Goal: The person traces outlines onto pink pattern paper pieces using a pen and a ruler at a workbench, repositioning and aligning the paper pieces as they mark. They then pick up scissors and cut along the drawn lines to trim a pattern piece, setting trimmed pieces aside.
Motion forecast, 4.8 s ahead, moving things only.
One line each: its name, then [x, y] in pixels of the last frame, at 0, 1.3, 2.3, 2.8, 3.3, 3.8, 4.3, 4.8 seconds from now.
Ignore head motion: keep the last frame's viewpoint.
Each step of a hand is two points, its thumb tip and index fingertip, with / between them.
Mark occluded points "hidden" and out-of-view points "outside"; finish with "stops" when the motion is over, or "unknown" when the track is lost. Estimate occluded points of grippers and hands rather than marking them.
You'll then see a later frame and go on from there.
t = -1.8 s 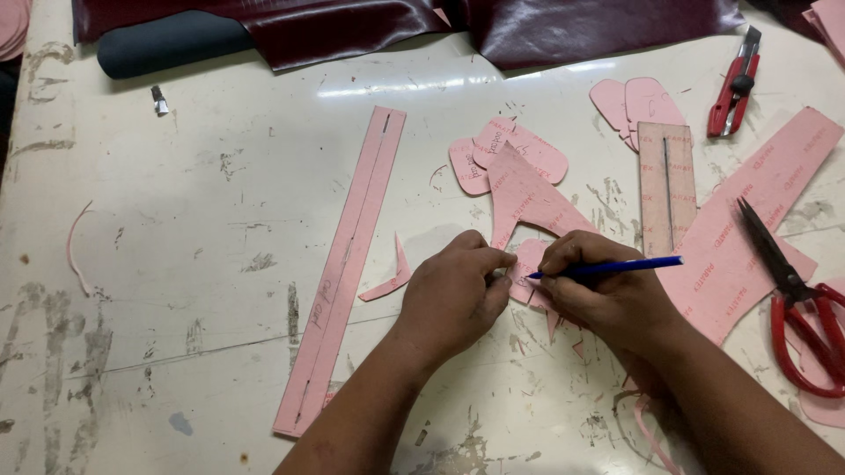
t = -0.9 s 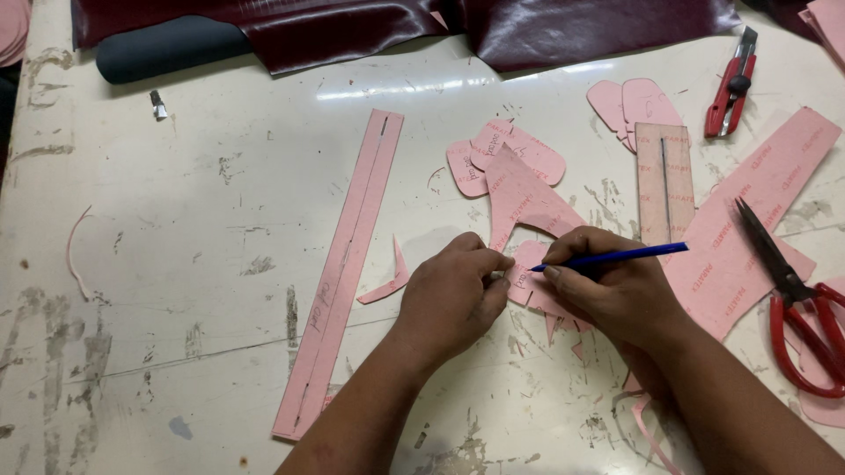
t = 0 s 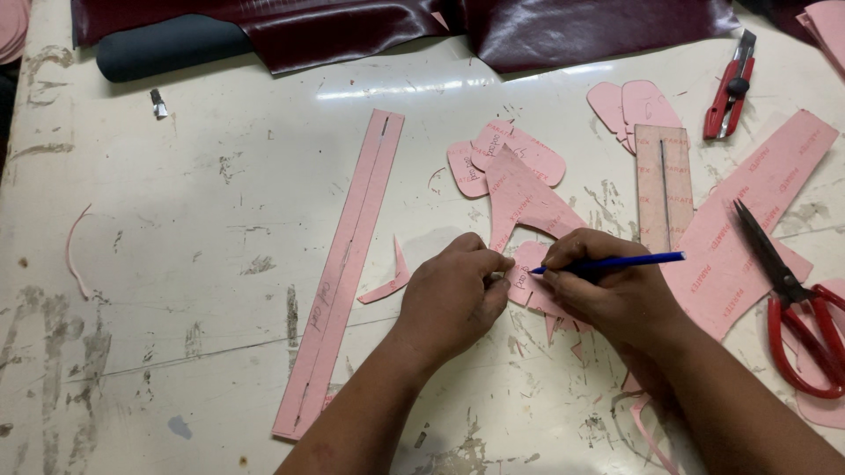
blue ballpoint pen: [610, 263] [568, 225] [564, 220] [545, 221] [529, 236] [609, 187] [561, 213] [607, 226]
small rounded pink pattern piece with notches: [531, 277] [496, 243] [505, 237] [467, 232] [470, 238] [557, 159] [533, 128] [533, 128]
large irregular pink pattern paper sheet: [717, 267] [717, 267] [717, 267] [717, 267] [717, 267] [717, 267] [717, 267] [664, 229]
left hand: [506, 283]/[508, 271] [469, 251]/[473, 239] [477, 242]/[469, 232] [445, 229]/[440, 238] [449, 225]/[446, 233] [524, 223]/[519, 202] [518, 217]/[512, 220] [518, 217]/[505, 185]
right hand: [552, 279]/[551, 270] [514, 239]/[513, 233] [526, 213]/[541, 192] [515, 213]/[525, 198] [497, 222]/[505, 210] [584, 175]/[594, 165] [543, 219]/[558, 196] [584, 221]/[603, 203]

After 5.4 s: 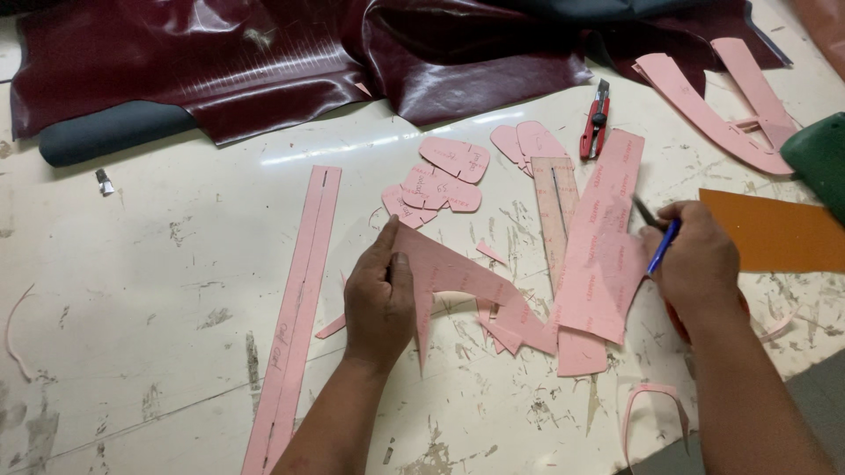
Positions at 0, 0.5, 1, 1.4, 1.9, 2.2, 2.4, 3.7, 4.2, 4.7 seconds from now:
blue ballpoint pen: [664, 244] [641, 248] [590, 247] [586, 250] [441, 311] [443, 276] [462, 259] [325, 130] [322, 140] [313, 175]
small rounded pink pattern piece with notches: [454, 158] [454, 158] [454, 158] [454, 158] [454, 158] [454, 158] [454, 158] [396, 147] [383, 197] [377, 200]
large irregular pink pattern paper sheet: [598, 264] [509, 261] [295, 185] [411, 227] outside outside outside outside outside outside
red-handled scissors: [680, 270] [657, 263] stops
left hand: [396, 257]/[392, 219] [348, 246]/[348, 215] [302, 224]/[297, 200] [255, 242]/[225, 203] [275, 341]/[272, 291] [315, 359]/[297, 258] [309, 335]/[282, 236] [274, 324]/[265, 245] [302, 327]/[290, 249] [317, 329]/[285, 237]
right hand: [644, 231]/[667, 219] [610, 235]/[639, 224] [553, 220]/[581, 214] [555, 215]/[578, 215] [404, 289]/[406, 273] [410, 256]/[407, 239] [431, 240]/[437, 224] [284, 144]/[310, 99] [279, 138]/[293, 109] [279, 196]/[299, 159]

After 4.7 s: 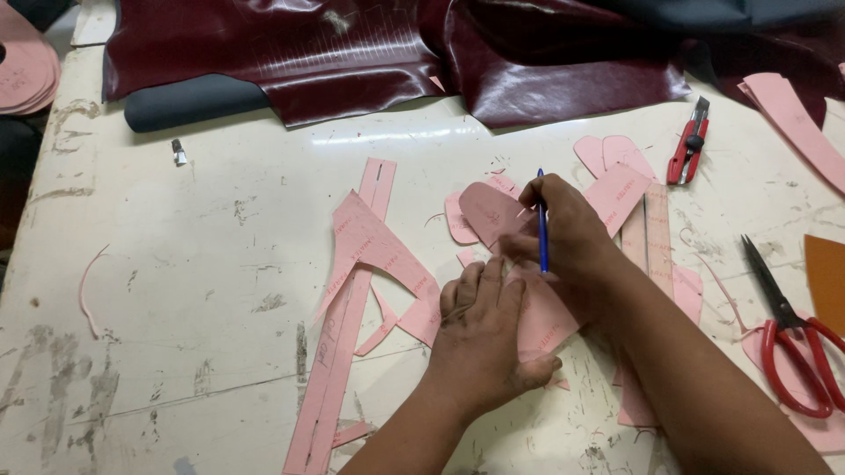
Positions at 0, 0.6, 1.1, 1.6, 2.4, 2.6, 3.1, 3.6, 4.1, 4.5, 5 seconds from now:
blue ballpoint pen: [543, 223] [527, 261] [701, 202] [783, 412] [718, 426] [779, 408] [775, 373] [794, 377] outside outside [802, 433]
small rounded pink pattern piece with notches: [496, 218] [484, 206] [555, 205] stops
large irregular pink pattern paper sheet: [548, 297] [542, 305] [572, 278] [600, 288] [619, 285] [624, 285] [633, 287] [644, 292] [645, 290] [657, 305] [663, 325]
tapered pink pattern piece with notches: [687, 293] [687, 293] [687, 293] [687, 293] [687, 293] [697, 307] [703, 298] [723, 297] [760, 319] [751, 331] [704, 347]
short tan slotted ruler template: [647, 251] [647, 251] [647, 251] [647, 251] [790, 322] [828, 333] stops
left hand: [550, 376]/[515, 281] [547, 377]/[511, 288] [566, 364]/[532, 289] [589, 362]/[558, 289] [619, 358]/[564, 289] [622, 358]/[566, 289] [634, 364]/[571, 291] [640, 368]/[580, 293] [644, 369]/[583, 294] [650, 375]/[603, 301] [603, 351]/[606, 321]
right hand: [505, 239]/[527, 206] [498, 231]/[507, 239] [660, 158]/[669, 159] [718, 383]/[722, 359] [674, 418]/[687, 372] [738, 384]/[755, 360] [746, 358]/[776, 336] [777, 364]/[797, 340] outside outside [773, 393]/[766, 377]

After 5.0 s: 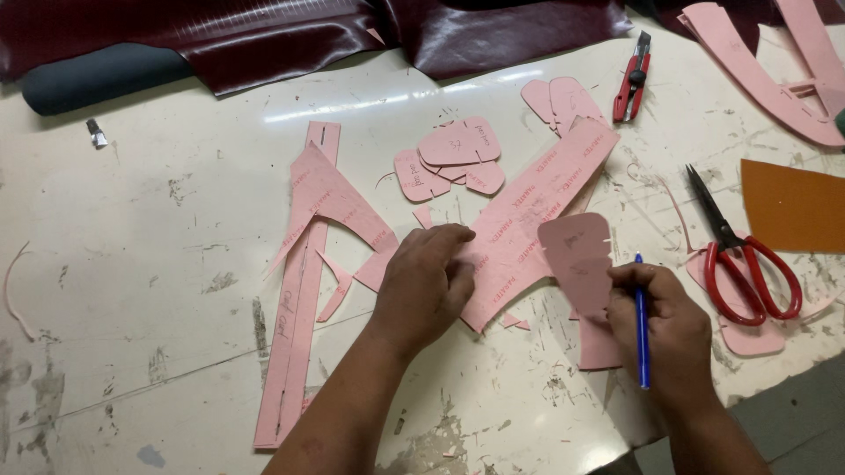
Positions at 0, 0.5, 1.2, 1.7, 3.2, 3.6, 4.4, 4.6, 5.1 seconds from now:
blue ballpoint pen: [642, 322] [706, 288] [617, 258] [618, 259] hidden hidden [585, 360] [602, 339] [596, 344]
large irregular pink pattern paper sheet: [518, 237] [531, 259] [516, 224] [513, 226] [516, 274] [525, 300] [530, 291] stops
tapered pink pattern piece with notches: [578, 261] [653, 229] [690, 286] [690, 286] [657, 310] [732, 300] [488, 331] [453, 316] [490, 334]
left hand: [465, 270]/[468, 240] [474, 260]/[470, 250] [464, 252]/[464, 219] [464, 249]/[474, 240] [454, 277]/[477, 243] [448, 319]/[440, 288] [466, 369]/[459, 316] [438, 320]/[433, 302] [462, 332]/[459, 325]
right hand: [618, 290]/[617, 277] [687, 251]/[706, 250] [564, 237]/[580, 224] [562, 253]/[579, 217] [616, 271]/[636, 247] [725, 297]/[750, 279] [543, 333]/[542, 310] [566, 309]/[571, 289] [566, 314]/[567, 295]

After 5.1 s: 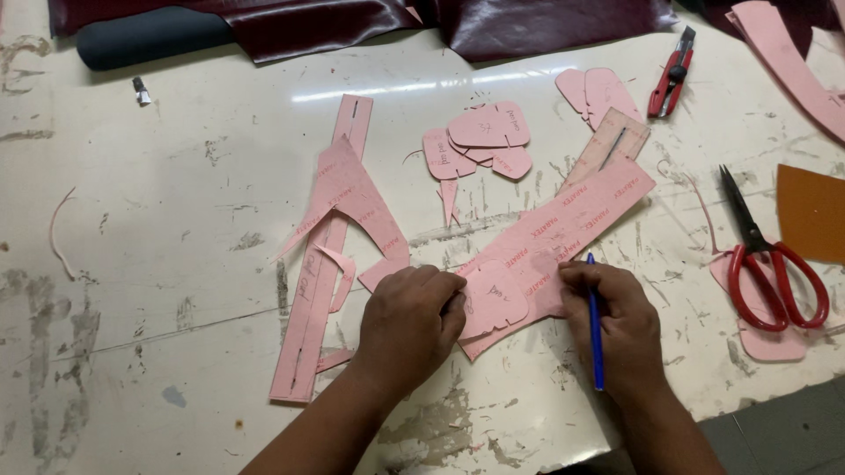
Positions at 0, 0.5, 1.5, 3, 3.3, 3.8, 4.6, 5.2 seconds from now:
blue ballpoint pen: [594, 322] [597, 320] [607, 344] [668, 380] [668, 371] [678, 364] [701, 319] [692, 321]
large irregular pink pattern paper sheet: [541, 255] [541, 255] [539, 283] [566, 333] [561, 316] [563, 289] [551, 298] [540, 293]
tapered pink pattern piece with notches: [487, 300] [489, 276] [478, 271] [629, 348] [626, 335] [627, 318] [646, 268] [635, 268]
left hand: [460, 298]/[458, 290] [455, 293]/[459, 261] [438, 283]/[435, 266] [497, 349]/[424, 334] [484, 336]/[412, 318] [572, 346]/[555, 300] [500, 312]/[519, 281] [525, 321]/[530, 299]
right hand: [567, 291]/[570, 272] [569, 286]/[573, 271] [576, 312]/[595, 293] [639, 347]/[663, 333] [641, 339]/[662, 323] [637, 333]/[650, 318] [660, 281]/[666, 271] [648, 283]/[655, 272]

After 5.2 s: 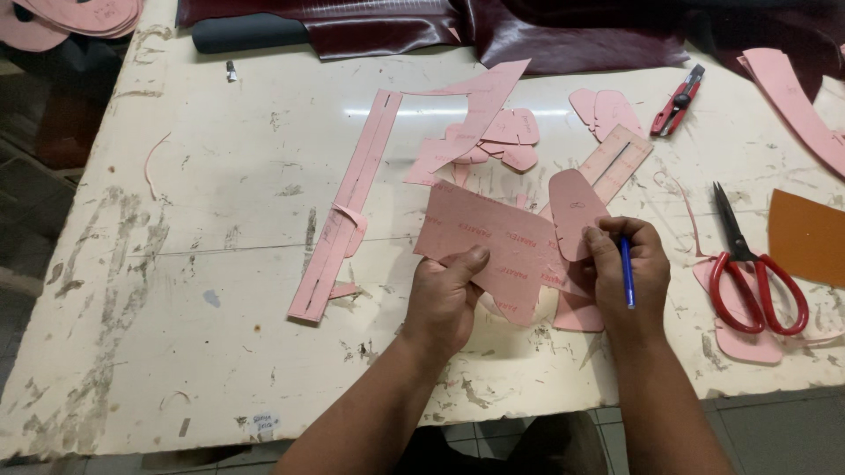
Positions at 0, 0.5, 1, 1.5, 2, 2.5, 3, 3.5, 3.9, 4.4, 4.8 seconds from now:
blue ballpoint pen: [627, 269] [622, 270] [643, 270] [674, 296] [603, 282] [601, 319] [592, 322] [602, 317] [567, 296] [570, 328] [579, 328]
large irregular pink pattern paper sheet: [504, 247] [502, 248] [501, 246] [504, 263] [534, 322] [535, 333] [532, 344] [529, 344] [565, 333] [543, 336] [534, 325]
tapered pink pattern piece with notches: [578, 214] [574, 213] [592, 214] [573, 255] [533, 268] [534, 267] [522, 280] [519, 278] [509, 285] [499, 294] [499, 283]
left hand: [476, 249]/[486, 236] [492, 259]/[501, 255] [482, 256]/[491, 246] [475, 253]/[487, 233] [510, 275]/[519, 273] [508, 275]/[523, 270] [510, 266]/[520, 260] [504, 267]/[516, 262] [489, 295]/[484, 263] [463, 312]/[455, 304] [455, 302]/[440, 269]
right hand: [591, 231]/[600, 226] [585, 233]/[595, 227] [615, 235]/[633, 223] [619, 238]/[633, 221] [575, 227]/[593, 220] [560, 271]/[561, 255] [548, 286]/[560, 262] [547, 275]/[556, 259] [530, 280]/[525, 255] [537, 306]/[542, 280] [541, 309]/[544, 282]

